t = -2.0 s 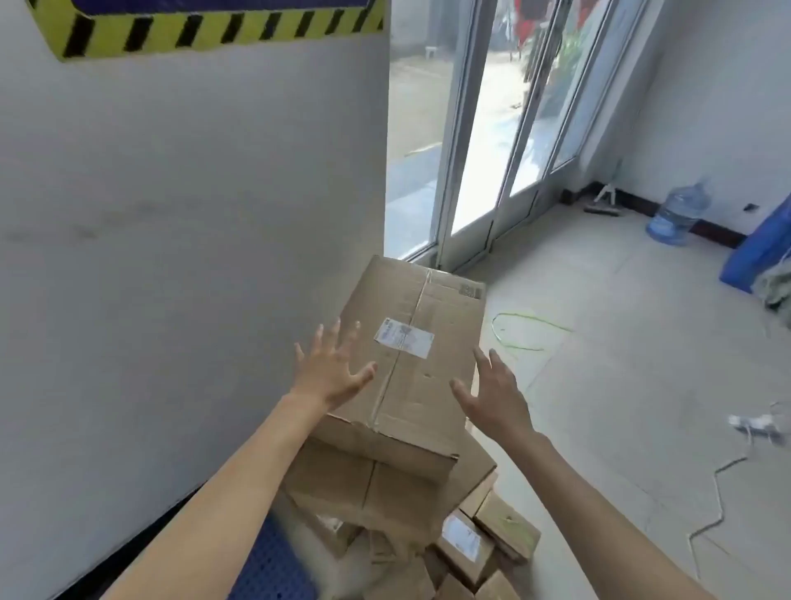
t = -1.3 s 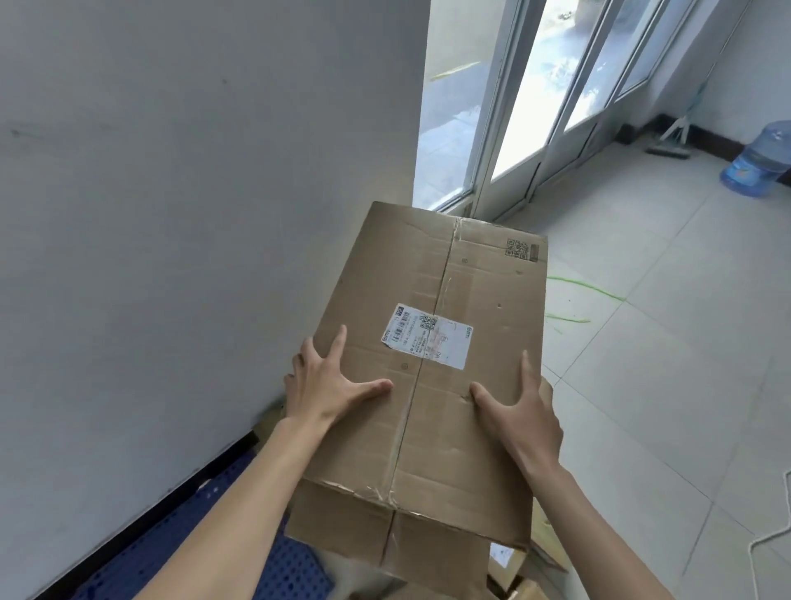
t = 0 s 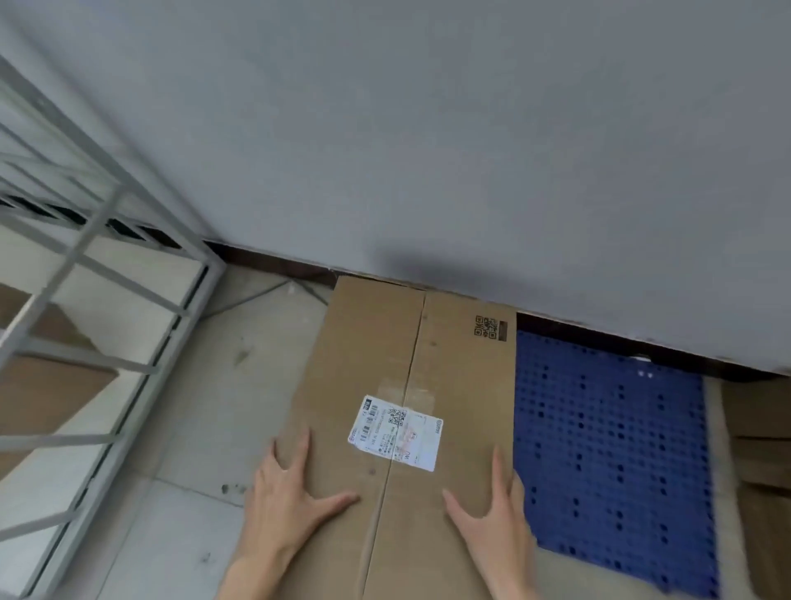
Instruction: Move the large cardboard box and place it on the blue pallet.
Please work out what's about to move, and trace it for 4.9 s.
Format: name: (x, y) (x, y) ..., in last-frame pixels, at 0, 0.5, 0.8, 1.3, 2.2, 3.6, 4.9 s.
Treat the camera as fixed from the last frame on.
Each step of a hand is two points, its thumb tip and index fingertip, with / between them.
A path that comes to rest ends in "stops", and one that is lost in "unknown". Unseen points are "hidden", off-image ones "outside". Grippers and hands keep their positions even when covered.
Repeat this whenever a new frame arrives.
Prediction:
large cardboard box: (402, 439) (369, 393) stops
large cardboard box: outside outside outside outside outside outside (731, 478)
left hand: (358, 491)/(301, 421) (343, 422)/(297, 381) (351, 415)/(319, 369) (644, 389)/(629, 328) outside outside (619, 468)/(573, 394)
right hand: (441, 489)/(502, 443) (404, 409)/(436, 376) (413, 405)/(442, 374) (672, 430)/(712, 396) outside outside outside

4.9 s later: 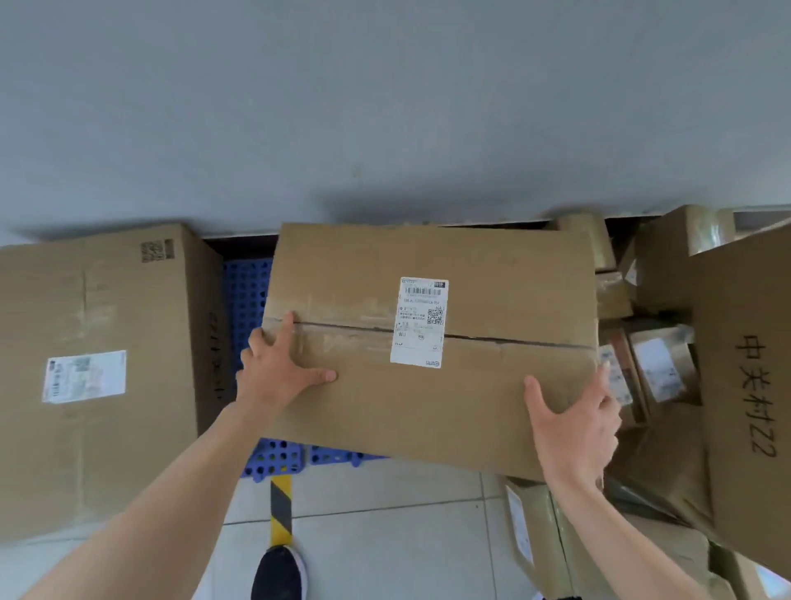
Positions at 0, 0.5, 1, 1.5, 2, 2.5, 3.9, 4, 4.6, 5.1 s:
large cardboard box: (426, 344) (315, 408) (283, 374) (265, 361) stops
large cardboard box: (748, 390) (748, 390) (748, 390) (748, 390) (748, 390) (748, 390) (462, 377) (460, 365) (452, 342) (432, 346)
left hand: (336, 371)/(286, 311) (315, 426)/(285, 362) (261, 415)/(257, 337) (254, 427)/(240, 349) (391, 389)/(395, 328) outside (521, 443)/(419, 360) (491, 425)/(406, 352) (452, 405)/(429, 343) (442, 409)/(440, 352)
right hand: (531, 378)/(610, 363) (373, 440)/(385, 402) (303, 431)/(303, 369) (291, 421)/(285, 359) (415, 393)/(422, 345) outside (633, 383)/(674, 370) (596, 375)/(637, 362) (462, 389)/(475, 342) (485, 412)/(485, 372)

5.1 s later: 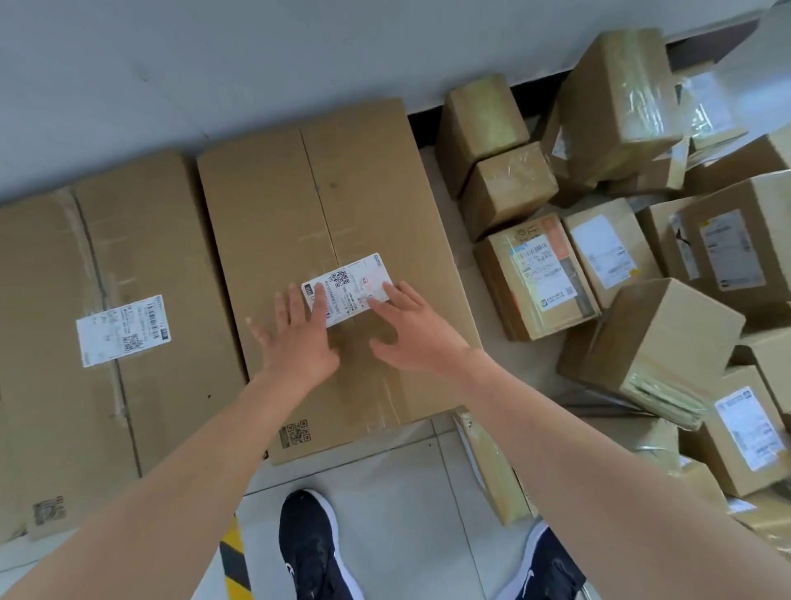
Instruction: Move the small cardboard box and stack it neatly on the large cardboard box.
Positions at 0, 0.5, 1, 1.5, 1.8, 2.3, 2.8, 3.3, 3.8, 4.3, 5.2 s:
large cardboard box: (334, 282) (319, 246) stops
small box with orange stripe: (535, 276) (535, 276) (535, 276) (530, 265) (551, 276) (522, 110) outside outside outside outside outside
small box with label and handwriting: (609, 251) (609, 251) (609, 251) (616, 259) (644, 271) (725, 62) outside outside outside outside outside
left hand: (332, 348)/(314, 282) (578, 340)/(570, 280) (596, 266)/(532, 233) (585, 265)/(525, 228) (609, 286)/(557, 230) (650, 111)/outside outside outside outside outside (757, 390)/(701, 302)
right hand: (373, 339)/(371, 293) (628, 365)/(651, 322) (583, 260)/(626, 206) (581, 290)/(624, 229) (598, 291)/(660, 243) (622, 115)/outside outside outside outside outside outside

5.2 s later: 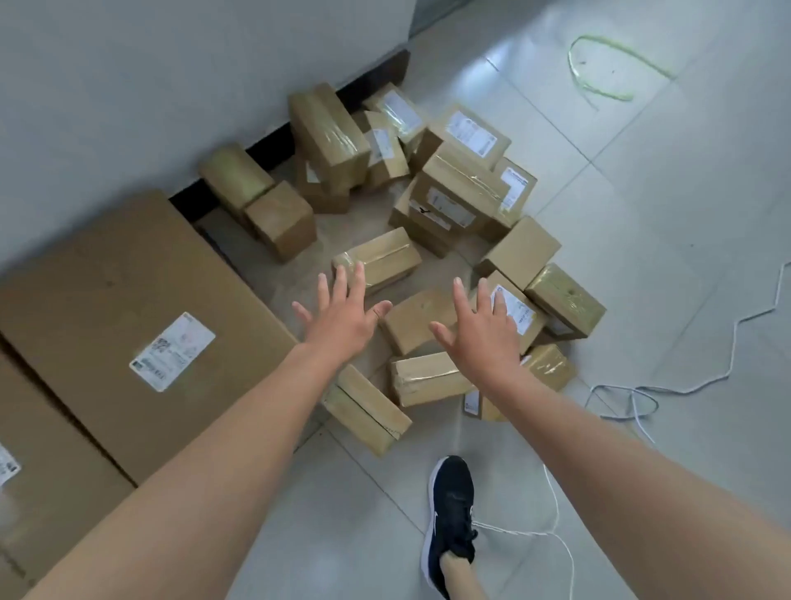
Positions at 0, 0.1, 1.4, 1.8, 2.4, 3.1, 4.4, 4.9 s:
small taped box with label: (367, 408) (367, 408) (375, 393) (271, 314) outside outside hidden hidden
small taped cardboard box: (429, 377) (429, 377) (453, 362) (379, 255) outside outside outside outside
left hand: (389, 298)/(358, 261) (434, 312)/(408, 275) (373, 415)/(400, 360) (263, 353)/(290, 263) outside outside (329, 245)/(310, 190) (563, 247)/(550, 204)
right hand: (433, 319)/(462, 278) (470, 340)/(497, 301) (437, 390)/(434, 329) (347, 305)/(343, 203) outside outside (408, 251)/(407, 201) (637, 296)/(646, 257)

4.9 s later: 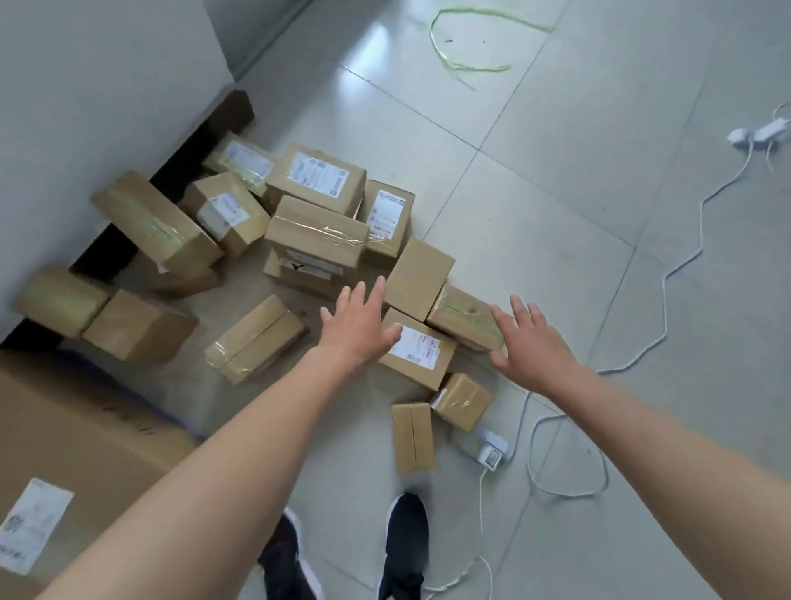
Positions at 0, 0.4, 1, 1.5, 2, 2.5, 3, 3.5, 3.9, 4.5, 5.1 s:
small plain cardboard box: (418, 278) (418, 278) (426, 265) (395, 223) outside outside outside outside stops
small box with white label: (417, 349) (417, 349) (415, 350) (415, 340) (95, 400) outside outside outside stops
left hand: (397, 322)/(378, 273) (411, 297)/(399, 264) (444, 302)/(430, 257) (427, 275)/(390, 208) outside outside outside outside outside outside outside
right hand: (492, 350)/(497, 301) (423, 367)/(424, 337) (399, 374)/(414, 320) (407, 385)/(419, 308) (54, 484)/(61, 354) outside outside outside outside outside (131, 324)/(108, 279)

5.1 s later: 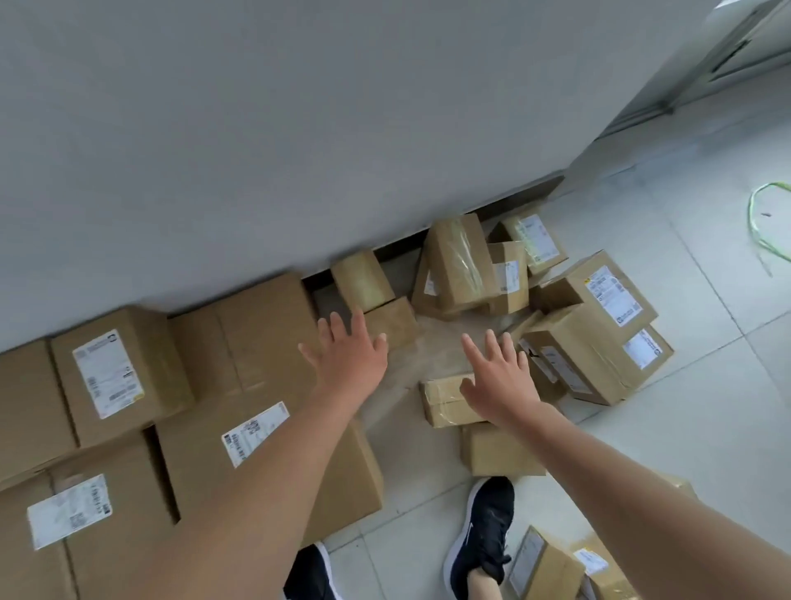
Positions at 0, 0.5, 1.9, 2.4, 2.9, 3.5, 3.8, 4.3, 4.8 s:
small taped box with label: (581, 355) (581, 355) (424, 299) (196, 329) (187, 341) (176, 336) stops
small box with yellow-marked label: (603, 294) (603, 294) (501, 204) (296, 297) (263, 314) (253, 316) stops
small yellow-taped box: (362, 281) (362, 281) (362, 281) (362, 281) (362, 281) (362, 281) (362, 281) (355, 273) (250, 229)
taped oblong cardboard box: (461, 260) (461, 260) (461, 260) (461, 260) (461, 260) (461, 260) (461, 260) (457, 255) (410, 201)
left hand: (379, 332)/(353, 306) (569, 331)/(555, 292) (425, 344)/(423, 254) (173, 339)/(135, 329) (179, 361)/(146, 335) (361, 292)/(352, 262) (384, 278)/(344, 260) (388, 274)/(342, 243) (296, 230)/(224, 163)
right hand: (467, 376)/(467, 327) (625, 369)/(638, 333) (496, 258)/(535, 186) (249, 339)/(301, 281) (229, 360)/(257, 312) (418, 310)/(425, 279) (442, 291)/(473, 252) (439, 293)/(471, 246) (355, 262)/(429, 180)

